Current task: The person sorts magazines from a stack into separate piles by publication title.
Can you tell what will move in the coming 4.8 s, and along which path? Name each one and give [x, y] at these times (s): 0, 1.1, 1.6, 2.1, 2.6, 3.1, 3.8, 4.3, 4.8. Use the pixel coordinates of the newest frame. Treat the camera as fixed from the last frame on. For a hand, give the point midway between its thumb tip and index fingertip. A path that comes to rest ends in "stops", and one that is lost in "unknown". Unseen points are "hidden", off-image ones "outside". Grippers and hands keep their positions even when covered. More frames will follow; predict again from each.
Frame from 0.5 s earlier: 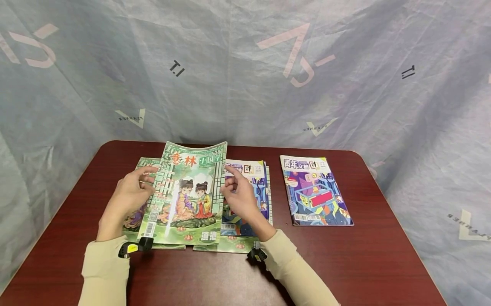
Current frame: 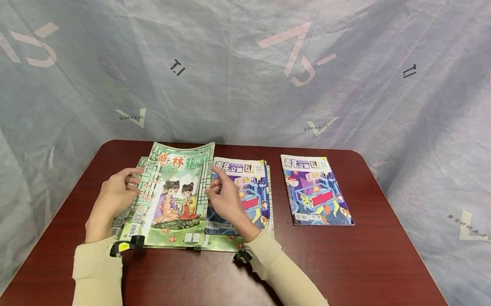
green magazine with two girls on the cover: [173, 196] [157, 201] stops
left hand: [139, 180] [121, 186] [122, 189] [124, 190] [125, 187] [125, 181] [151, 173] [185, 174] [208, 184]
right hand: [208, 177] [193, 182] [194, 186] [196, 189] [195, 190] [197, 192] [202, 190] [230, 182] [257, 179]

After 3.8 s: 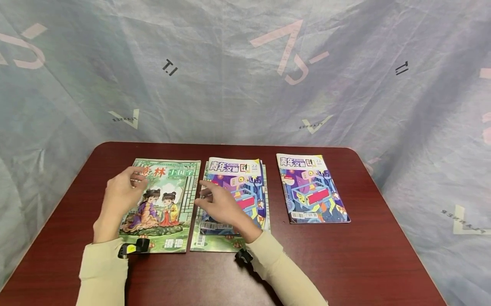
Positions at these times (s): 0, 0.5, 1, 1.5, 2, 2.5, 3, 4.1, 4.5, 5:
left hand: [145, 175] [180, 175] [203, 185] [207, 189] [209, 191] [210, 192] [213, 194] [214, 199] stops
right hand: [197, 191] [226, 182] [252, 179] [266, 180] [265, 184] [266, 185] [267, 186] [268, 184] stops

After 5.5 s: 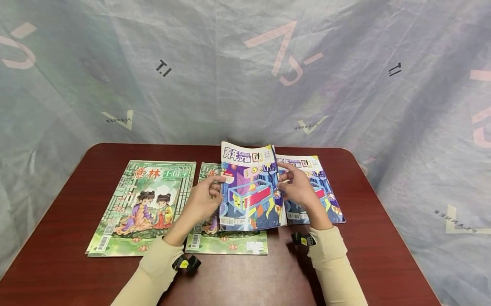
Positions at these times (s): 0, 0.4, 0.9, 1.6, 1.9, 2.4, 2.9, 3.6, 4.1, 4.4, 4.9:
purple illustrated magazine: [249, 187] [263, 180] [285, 178] [301, 184] [307, 187] [312, 189] stops
left hand: [224, 189] [239, 184] [259, 181] [277, 186] [283, 187] [289, 190] [291, 193] [289, 196] [287, 196] [276, 194] [245, 189]
right hand: [278, 174] [294, 166] [316, 164] [331, 171] [335, 174] [340, 175] [341, 175] [335, 179] [337, 175] [332, 172] [312, 168]

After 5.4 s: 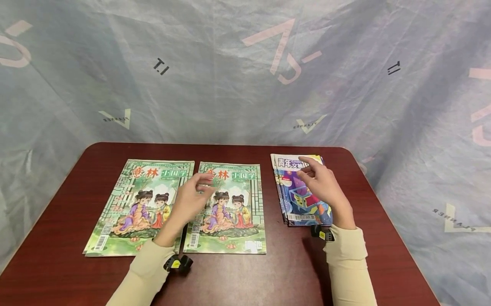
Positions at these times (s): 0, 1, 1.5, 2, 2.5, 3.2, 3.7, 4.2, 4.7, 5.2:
left hand: [214, 183] [197, 183] [200, 188] [205, 189] [207, 194] [206, 193] [205, 191] stops
right hand: [299, 166] [267, 177] [260, 186] [258, 187] [260, 186] [262, 185] [261, 185] [264, 181] stops

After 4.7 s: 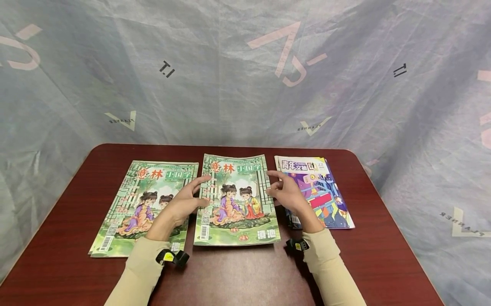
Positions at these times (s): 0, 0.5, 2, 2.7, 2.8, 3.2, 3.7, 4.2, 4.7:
green magazine with two girls on the cover: [236, 200] [236, 200] [193, 202] [167, 204] [165, 205] [159, 205] [156, 206] stops
left hand: [211, 189] [211, 190] [166, 191] [142, 196] [139, 196] [131, 197] [129, 193] [136, 194] [142, 197]
right hand: [267, 181] [268, 181] [228, 181] [203, 184] [201, 184] [195, 186] [192, 189] [191, 193] [192, 197]

